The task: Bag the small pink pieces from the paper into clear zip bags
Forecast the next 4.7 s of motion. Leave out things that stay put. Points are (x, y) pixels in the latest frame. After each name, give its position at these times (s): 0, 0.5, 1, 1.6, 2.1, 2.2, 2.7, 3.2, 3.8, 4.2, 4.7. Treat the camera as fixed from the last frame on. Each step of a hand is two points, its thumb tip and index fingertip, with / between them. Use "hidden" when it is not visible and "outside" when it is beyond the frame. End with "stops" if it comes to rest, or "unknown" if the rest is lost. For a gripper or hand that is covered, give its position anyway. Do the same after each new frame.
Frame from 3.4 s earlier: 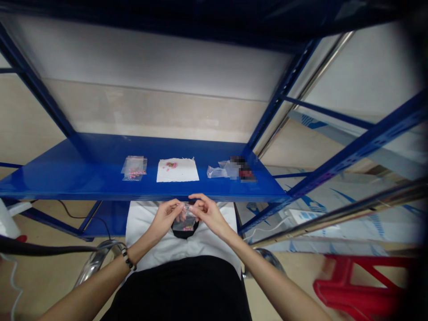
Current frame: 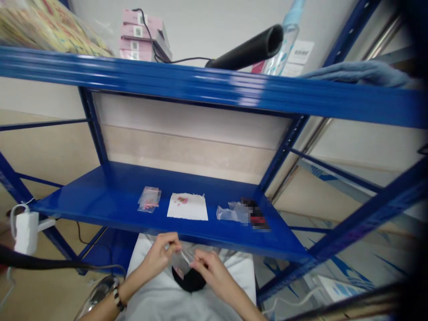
clear zip bag: (182, 263) (154, 195) (156, 198) (150, 198) stops
clear zip bag: (227, 214) (227, 214) (225, 215) (220, 214) (221, 210) (220, 210) (192, 250) (193, 252) (190, 250) (190, 245) (195, 256)
left hand: (181, 243)/(178, 252) (151, 185)/(150, 187) (158, 188)/(159, 177) (187, 260)/(194, 237) (186, 258)/(194, 238) (187, 259)/(194, 237) (180, 246)/(183, 228) (187, 247)/(187, 256) (185, 246)/(184, 226) (182, 240)/(179, 221) (195, 269)/(199, 242)
right hand: (191, 261)/(200, 271) (196, 255)/(192, 267) (229, 219)/(226, 211) (221, 209)/(224, 214) (223, 212)/(222, 206) (221, 216)/(221, 207) (206, 256)/(207, 235) (207, 246)/(200, 243) (203, 251)/(201, 246) (201, 255)/(204, 240) (201, 256)/(199, 242)

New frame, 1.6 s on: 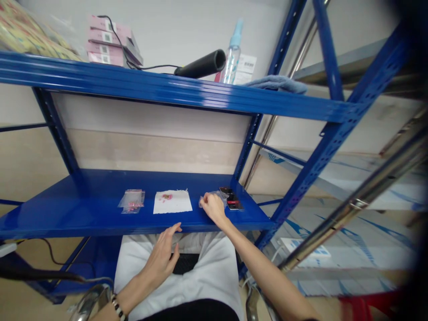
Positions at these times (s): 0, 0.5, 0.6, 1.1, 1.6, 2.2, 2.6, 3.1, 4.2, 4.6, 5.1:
clear zip bag: (203, 202) (203, 198) (201, 198) (180, 235) (181, 237) (178, 237) (177, 232) (183, 241) hidden hidden (168, 237)
left hand: (176, 244)/(180, 223) (175, 243)/(180, 224) (176, 243)/(180, 223) (169, 233)/(169, 218) (175, 232)/(176, 241) (173, 232)/(170, 216) (169, 228)/(165, 213) (184, 251)/(186, 227) (176, 257)/(181, 254) (181, 272)/(188, 265) (174, 236)/(170, 238)
right hand: (202, 197)/(205, 202) (204, 199)/(203, 194) (202, 202)/(201, 195) (191, 235)/(192, 219) (192, 227)/(186, 228) (189, 233)/(187, 231) (188, 236)/(189, 225) (188, 238)/(185, 227) (181, 270)/(170, 265) (179, 284)/(172, 278) (182, 236)/(169, 238)

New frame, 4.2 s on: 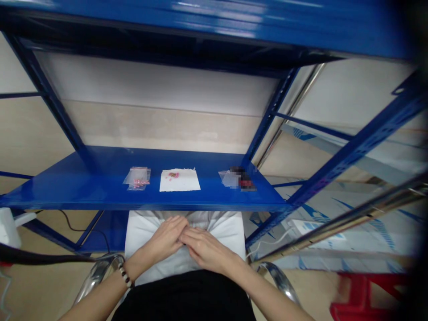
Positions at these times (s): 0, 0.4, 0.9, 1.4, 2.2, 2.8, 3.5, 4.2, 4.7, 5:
clear zip bag: hidden hidden (174, 216) (162, 206) (165, 206) (164, 205) (165, 209) (162, 209) (164, 211) (165, 212)
left hand: (184, 236)/(189, 233) (189, 249)/(196, 244) (182, 216)/(178, 217) (178, 205)/(169, 209) (181, 206)/(172, 209) (180, 204)/(172, 207) (173, 196)/(169, 201) (174, 198)/(169, 202) (176, 199)/(174, 203) (177, 199)/(174, 204)
right hand: (190, 249)/(177, 244) (187, 260)/(180, 254) (191, 218)/(176, 219) (171, 175)/(171, 176) (170, 174)/(170, 174) (178, 173)/(177, 173) (168, 180)/(170, 180) (165, 173)/(165, 176) (166, 174)/(165, 176) (164, 177)/(165, 178)

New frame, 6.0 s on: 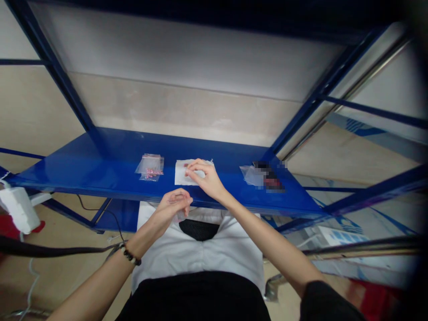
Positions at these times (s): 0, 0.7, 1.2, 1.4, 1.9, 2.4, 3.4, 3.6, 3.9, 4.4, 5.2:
clear zip bag: (181, 210) (178, 214) (179, 215) (181, 217) (183, 215) (180, 212) (183, 221) (184, 218) (183, 219) (181, 219) (183, 224)
left hand: (194, 198)/(189, 202) (196, 203)/(187, 206) (195, 202)/(188, 204) (195, 201)/(190, 204) (202, 205)/(197, 208) (198, 205)/(190, 206) (195, 205)/(193, 208) (189, 199)/(183, 202) (193, 204)/(189, 205) (185, 200)/(183, 202) (196, 209)/(193, 208)
right hand: (187, 172)/(186, 176) (191, 170)/(191, 169) (191, 169)/(191, 168) (191, 169)/(191, 168) (191, 170)/(191, 169) (190, 167)/(191, 168) (200, 159)/(195, 160) (207, 158)/(202, 157) (196, 165)/(195, 165) (192, 170)/(189, 170) (187, 170)/(187, 171)

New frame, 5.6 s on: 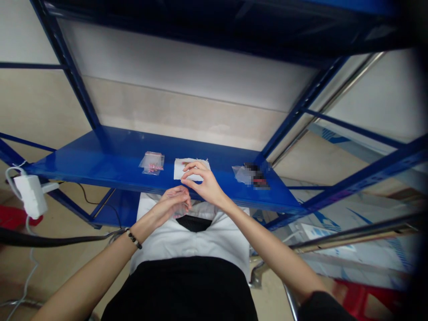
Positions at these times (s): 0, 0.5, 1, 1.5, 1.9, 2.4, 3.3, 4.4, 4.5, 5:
clear zip bag: (181, 207) (178, 201) (184, 204) (182, 214) (187, 212) (189, 218) (189, 212) (206, 210) (206, 208) (212, 204)
left hand: (190, 195)/(188, 195) (184, 187)/(182, 189) (197, 204)/(192, 203) (195, 206)/(193, 205) (201, 215)/(198, 214) (203, 225)/(200, 221) (204, 221)/(199, 216) (210, 221)/(213, 216) (209, 221)/(209, 219) (205, 209)/(205, 215)
right hand: (182, 180)/(183, 180) (201, 169)/(201, 170) (182, 196)/(183, 197) (193, 185)/(193, 189) (193, 162)/(192, 162) (187, 163)/(185, 164) (194, 202)/(197, 202) (213, 202)/(212, 208) (215, 201)/(213, 206) (223, 194)/(222, 199)

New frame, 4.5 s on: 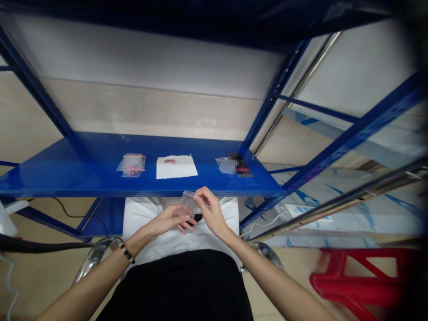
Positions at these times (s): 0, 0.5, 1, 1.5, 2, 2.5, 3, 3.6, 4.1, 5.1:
clear zip bag: (189, 203) (194, 199) (186, 207) (183, 212) (181, 217) (182, 218) (184, 216) (186, 219) (181, 207) (184, 213)
left hand: (192, 216)/(194, 214) (187, 205)/(189, 210) (186, 200)/(187, 201) (179, 197)/(182, 204) (181, 201)/(182, 208) (183, 202)/(182, 211) (184, 201)/(184, 210) (184, 203)/(185, 212) (180, 197)/(183, 204) (181, 201)/(182, 206)
right hand: (197, 195)/(196, 200) (204, 187)/(204, 192) (191, 197)/(193, 197) (190, 199)/(188, 206) (186, 204)/(186, 215) (186, 203)/(186, 213) (188, 202)/(189, 211) (187, 203)/(188, 210) (189, 198)/(190, 203) (187, 202)/(188, 205)

